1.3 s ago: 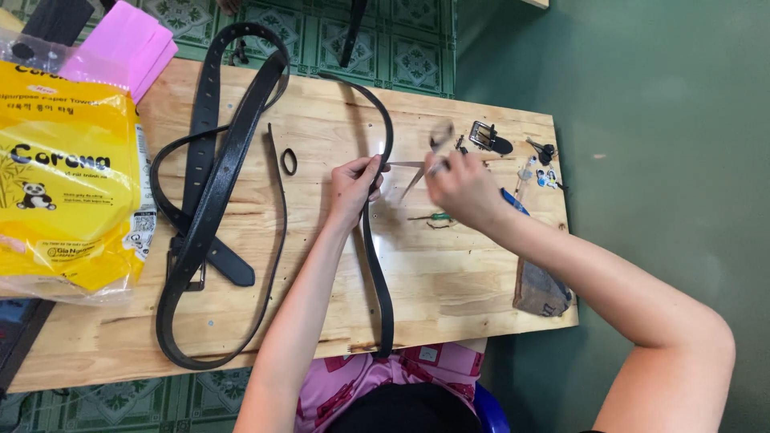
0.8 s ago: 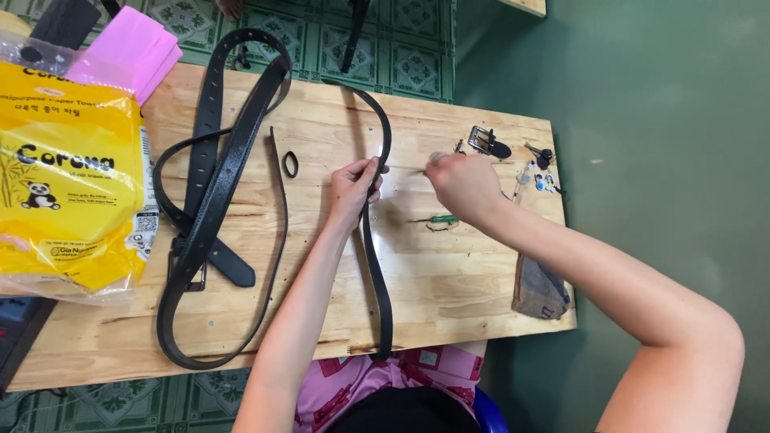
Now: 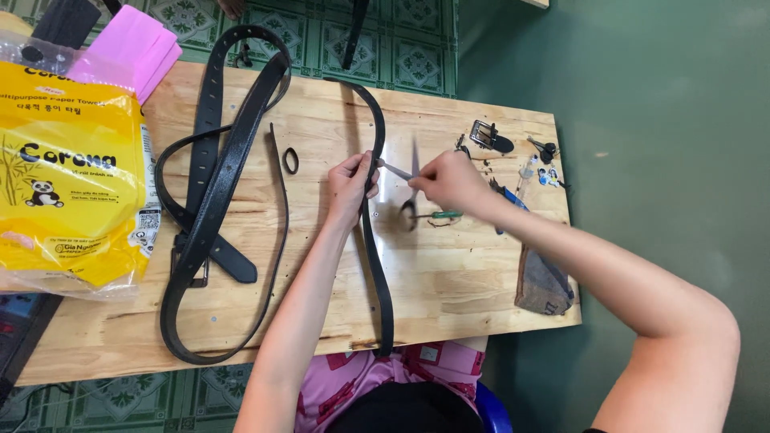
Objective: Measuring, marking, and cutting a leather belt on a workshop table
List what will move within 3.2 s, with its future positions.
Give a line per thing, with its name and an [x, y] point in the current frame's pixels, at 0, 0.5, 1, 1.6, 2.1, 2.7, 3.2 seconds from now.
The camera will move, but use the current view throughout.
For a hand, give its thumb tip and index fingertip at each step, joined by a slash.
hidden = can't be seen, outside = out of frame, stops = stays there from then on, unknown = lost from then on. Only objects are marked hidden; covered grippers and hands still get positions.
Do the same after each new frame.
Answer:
black-handled scissors: [414, 182] [417, 177] [416, 164] [417, 168] [418, 166] [431, 197] [438, 202]
black leather strap without buckle: [365, 210] [366, 212] [365, 212] [365, 213] [365, 213] [376, 212] [383, 224]
left hand: [370, 150]/[379, 158] [368, 153]/[378, 162] [368, 152]/[379, 160] [370, 153]/[379, 163] [369, 156]/[378, 163] [388, 159]/[396, 166] [402, 174]/[401, 168]
right hand: [411, 188]/[424, 198] [419, 180]/[427, 185] [425, 172]/[420, 161] [433, 179]/[430, 176] [430, 169]/[427, 162] [429, 199]/[429, 192] [448, 211]/[444, 200]

